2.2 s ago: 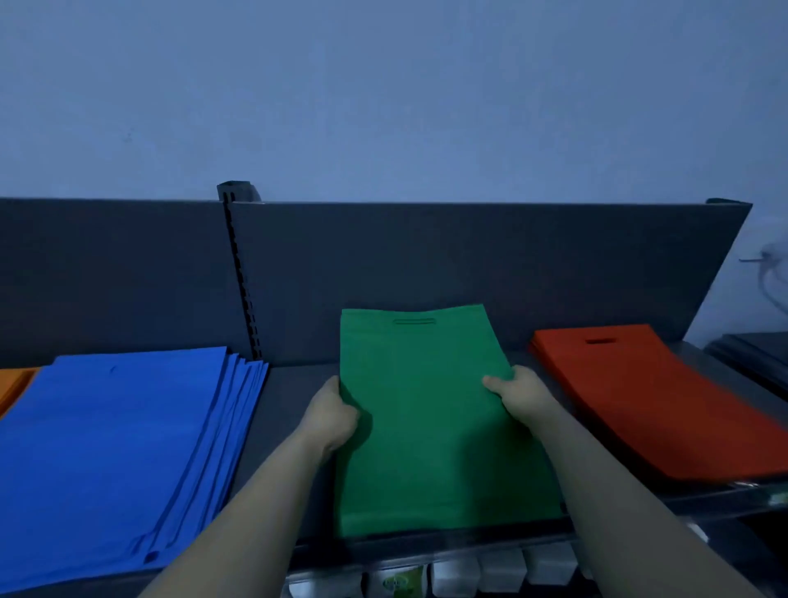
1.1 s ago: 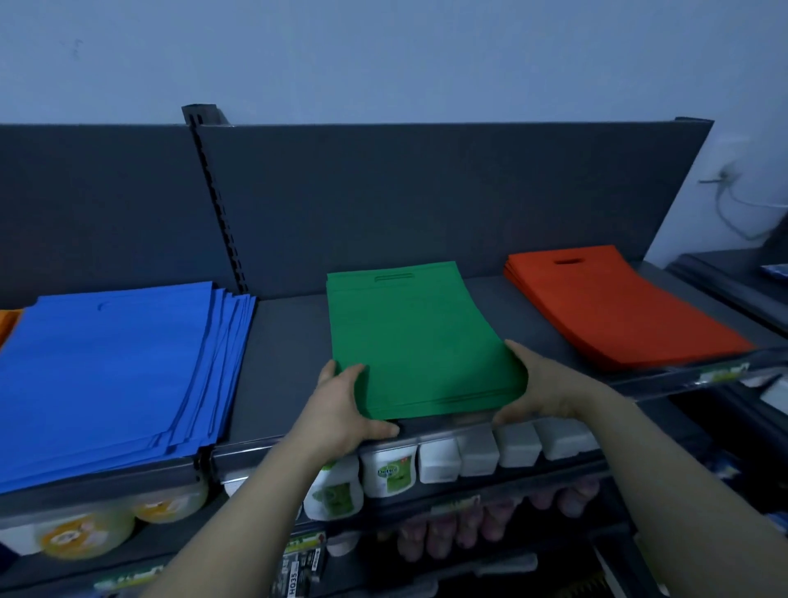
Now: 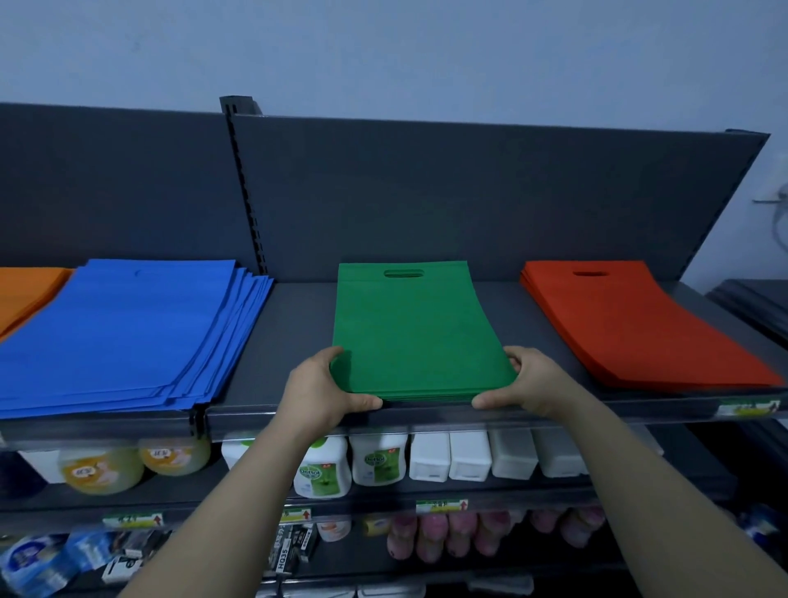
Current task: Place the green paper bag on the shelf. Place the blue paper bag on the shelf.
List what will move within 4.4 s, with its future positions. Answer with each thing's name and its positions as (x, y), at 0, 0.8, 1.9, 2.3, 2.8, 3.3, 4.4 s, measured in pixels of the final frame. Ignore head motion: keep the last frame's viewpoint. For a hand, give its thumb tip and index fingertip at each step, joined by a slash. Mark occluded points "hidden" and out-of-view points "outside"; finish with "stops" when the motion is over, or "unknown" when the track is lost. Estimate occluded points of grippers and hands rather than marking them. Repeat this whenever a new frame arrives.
stack of green bags: (414, 328) (397, 328) stops
stack of blue bags: (133, 333) (133, 333) (173, 342) (183, 347) (169, 272) (160, 234) (214, 304)
left hand: (383, 402)/(338, 345) (230, 298)/(218, 274) (83, 326)/(63, 333) (94, 291)/(94, 294) (40, 207)/(24, 195) (21, 193)/(3, 155) (83, 260)/(71, 220)
right hand: (468, 411)/(490, 361) (370, 300)/(388, 264) (212, 328)/(224, 335) (228, 313)/(236, 318) (204, 215)/(243, 216) (147, 183)/(236, 180) (245, 276)/(246, 279)

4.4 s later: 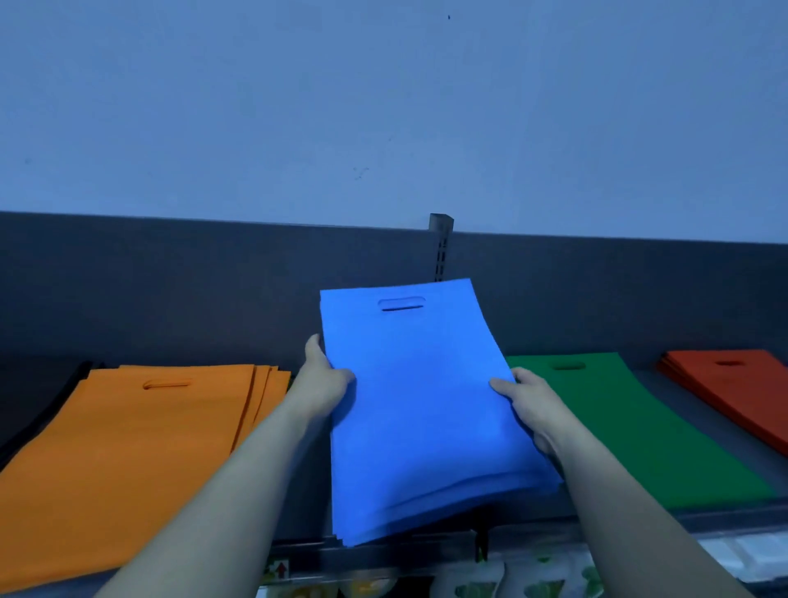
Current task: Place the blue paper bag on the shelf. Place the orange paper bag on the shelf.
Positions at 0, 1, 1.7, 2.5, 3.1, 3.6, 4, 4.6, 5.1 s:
stack of blue bags: (425, 404) (418, 432) (421, 429) (412, 430) (463, 427) stops
stack of orange bags: (129, 459) (129, 459) (129, 459) (129, 459) (129, 459) (147, 461) (168, 455) (154, 367) (140, 380)
left hand: (352, 370)/(324, 329) (395, 548)/(369, 443) (392, 530)/(369, 464) (371, 471)/(339, 427) (80, 466)/(59, 450) (64, 458)/(29, 469) (103, 425)/(98, 424) (64, 324)/(53, 309) (52, 321)/(37, 282)
right hand: (492, 382)/(489, 385) (496, 544)/(500, 451) (495, 514)/(501, 454) (461, 472)/(479, 413) (262, 442)/(295, 414) (227, 441)/(267, 434) (230, 424)/(256, 432) (238, 319)/(268, 311) (225, 311)/(269, 299)

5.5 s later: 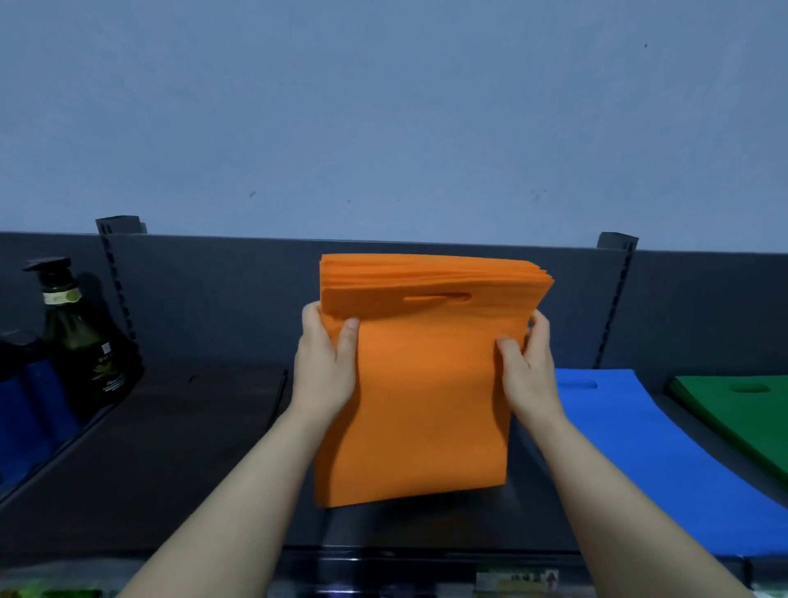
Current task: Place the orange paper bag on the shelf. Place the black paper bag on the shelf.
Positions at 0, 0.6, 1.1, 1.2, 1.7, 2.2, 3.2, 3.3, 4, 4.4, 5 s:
stack of orange bags: (425, 380) (415, 424) (412, 452) (411, 453) stops
stack of black bags: (154, 456) (154, 456) (154, 456) (154, 456) (154, 456) (154, 456) (208, 454) (212, 456) (192, 391) (178, 381) (185, 392)
left hand: (350, 315)/(340, 308) (335, 416)/(347, 404) (337, 453)/(351, 434) (333, 455)/(347, 441) (335, 441)/(319, 411) (250, 416)/(249, 402) (119, 427)/(107, 432) (127, 433)/(121, 431) (80, 342)/(80, 328) (60, 330)/(59, 306) (76, 340)/(76, 316)
right hand: (505, 334)/(512, 310) (482, 392)/(479, 392) (474, 432)/(482, 444) (478, 437)/(487, 442) (476, 443)/(481, 436) (372, 409)/(383, 381) (245, 434)/(272, 443) (246, 437)/(267, 444) (226, 336)/(265, 327) (233, 317)/(275, 302) (250, 341)/(277, 317)

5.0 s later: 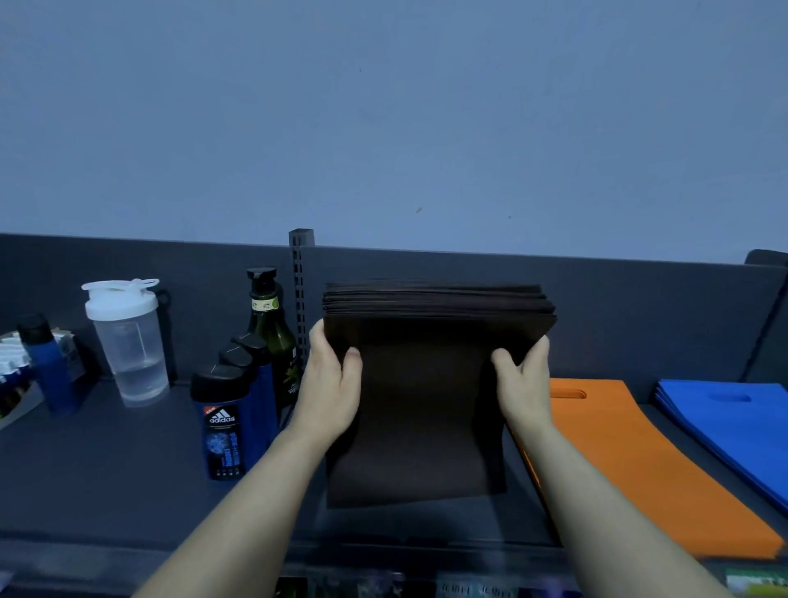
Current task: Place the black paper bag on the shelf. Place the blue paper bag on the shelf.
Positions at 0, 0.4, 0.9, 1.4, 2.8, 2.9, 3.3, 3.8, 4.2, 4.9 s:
stack of black bags: (425, 395) (422, 387) (415, 390) (423, 368) (409, 444) (407, 452) (402, 449) (447, 407) stops
left hand: (352, 345)/(340, 322) (373, 343)/(359, 317) (368, 340)/(356, 320) (366, 320)/(351, 293) (342, 439)/(351, 440) (341, 443)/(343, 444) (336, 447)/(314, 435) (355, 425)/(334, 410) (520, 434)/(510, 434) (569, 470)/(568, 471)
right hand: (497, 349)/(512, 327) (504, 322)/(557, 272) (479, 331)/(484, 268) (501, 329)/(502, 314) (466, 414)/(468, 413) (467, 424)/(473, 419) (469, 443)/(478, 426) (486, 437)/(499, 416) (667, 448)/(684, 435) (720, 485)/(726, 483)

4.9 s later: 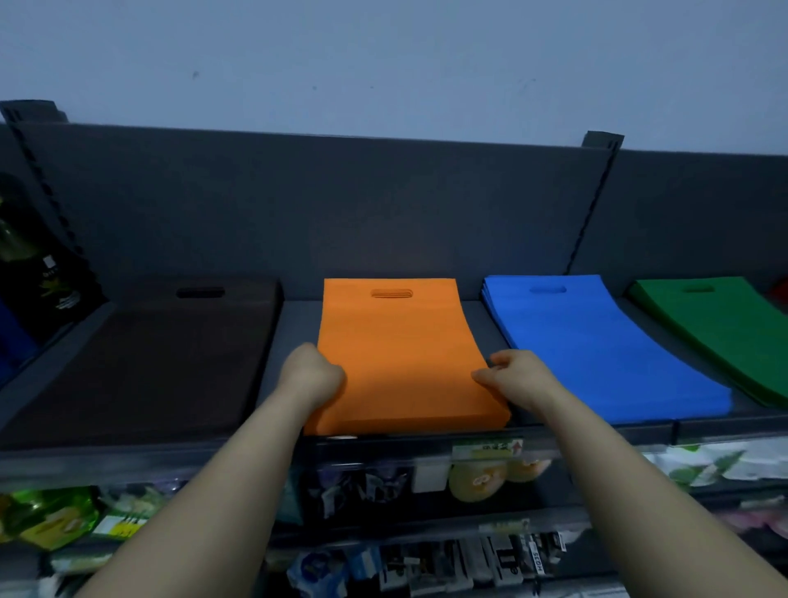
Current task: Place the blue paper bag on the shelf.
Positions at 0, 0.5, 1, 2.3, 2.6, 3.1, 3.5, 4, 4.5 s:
stack of blue bags: (591, 348) (591, 348) (591, 355) (591, 341) (573, 359) (590, 349) (625, 347) stops
left hand: (333, 367)/(329, 368) (467, 303)/(435, 292) (519, 318)/(518, 316) (524, 271)/(507, 266) (513, 295)/(493, 304) (550, 333)/(514, 321) (630, 427)/(555, 362) (603, 422)/(543, 366) (600, 420)/(547, 377)
right hand: (477, 369)/(493, 368) (586, 326)/(597, 311) (628, 315)/(636, 305) (619, 258)/(609, 269) (609, 303)/(605, 311) (636, 334)/(632, 335) (715, 420)/(670, 368) (706, 422)/(684, 369) (699, 415)/(684, 375)

